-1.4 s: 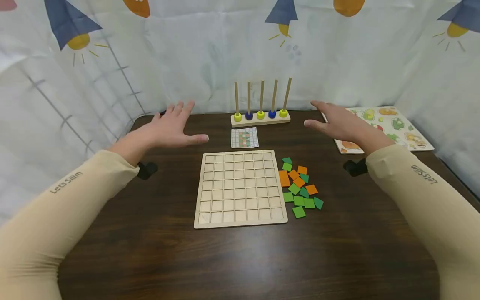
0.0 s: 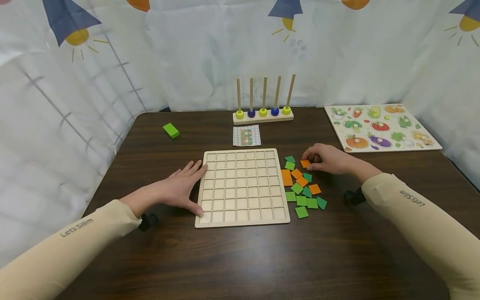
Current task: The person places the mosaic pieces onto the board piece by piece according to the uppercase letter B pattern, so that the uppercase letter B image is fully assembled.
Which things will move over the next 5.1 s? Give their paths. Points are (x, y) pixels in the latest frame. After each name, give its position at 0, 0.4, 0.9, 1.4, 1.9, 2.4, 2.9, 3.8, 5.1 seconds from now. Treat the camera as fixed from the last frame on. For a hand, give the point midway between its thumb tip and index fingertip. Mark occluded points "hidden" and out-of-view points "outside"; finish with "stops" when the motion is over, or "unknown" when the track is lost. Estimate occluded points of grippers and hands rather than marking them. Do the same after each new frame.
orange square tile: (305, 163) (305, 159) (257, 159) (233, 164) stops
right hand: (300, 165) (298, 162) (251, 160) (226, 165) (223, 166) (227, 161) (279, 157) (284, 163) (282, 162)

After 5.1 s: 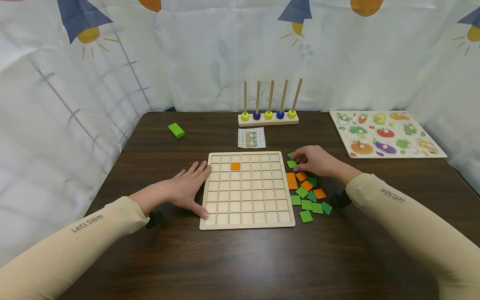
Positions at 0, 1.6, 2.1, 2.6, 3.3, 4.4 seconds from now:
light green square tile: (292, 164) (245, 166) stops
right hand: (287, 165) (239, 168) (238, 167) (267, 149) (285, 157) (279, 149)

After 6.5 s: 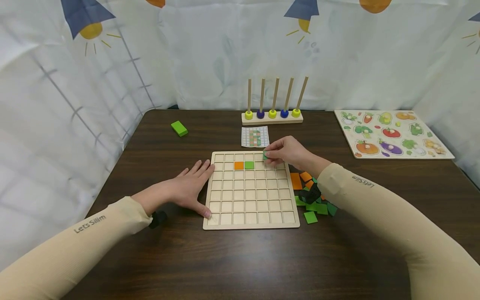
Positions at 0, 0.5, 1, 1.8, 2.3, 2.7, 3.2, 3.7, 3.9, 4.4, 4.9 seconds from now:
dark green quarter-circle tile: (265, 157) (266, 157) (263, 162) (259, 166) stops
orange square tile: (306, 177) (306, 177) (306, 177) (306, 177) (306, 177) (306, 177) (306, 176) (304, 171) (304, 170) (295, 161) (262, 173)
right hand: (258, 153) (256, 152) (254, 157) (251, 163) (259, 157) (290, 161) (300, 170) (299, 171) (299, 171) (290, 163) (257, 174)

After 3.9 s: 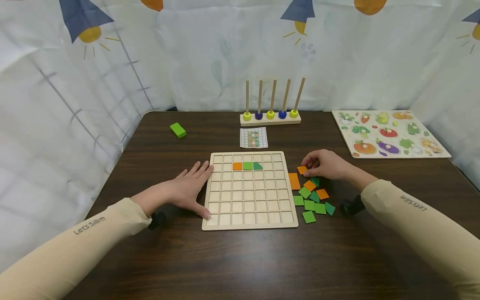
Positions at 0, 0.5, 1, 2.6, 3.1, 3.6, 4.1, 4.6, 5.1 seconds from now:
orange square tile: (302, 170) (293, 161) (260, 173) stops
dark green quarter-circle tile: (316, 182) (316, 182) hidden hidden (314, 180) (315, 177) (312, 175) (311, 175) (300, 168)
right hand: (297, 171) (288, 163) (255, 175) (273, 167) (304, 177) (307, 179) (306, 178) (305, 176) (290, 173)

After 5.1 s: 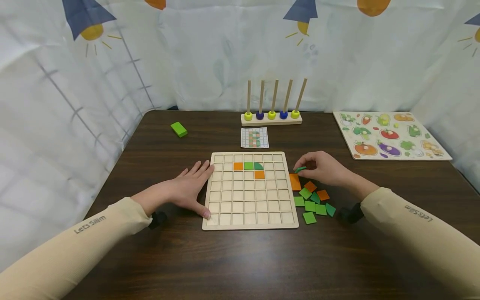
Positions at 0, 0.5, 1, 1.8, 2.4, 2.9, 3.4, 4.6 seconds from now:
dark green quarter-circle tile: (301, 169) (276, 174) (265, 176) (259, 183) stops
right hand: (291, 174) (267, 176) (257, 174) (254, 181) (253, 184) (256, 186) (260, 184) (299, 194)

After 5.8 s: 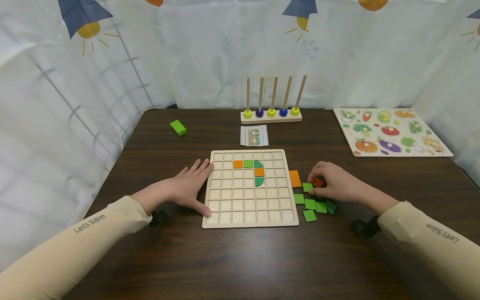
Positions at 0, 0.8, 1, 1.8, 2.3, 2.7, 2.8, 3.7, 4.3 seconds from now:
light green square tile: (307, 187) (263, 172) (253, 177) (248, 182) stops
right hand: (303, 190) (259, 175) (247, 180) (243, 186) (241, 185) (246, 183) (252, 180) (296, 173) (290, 176)

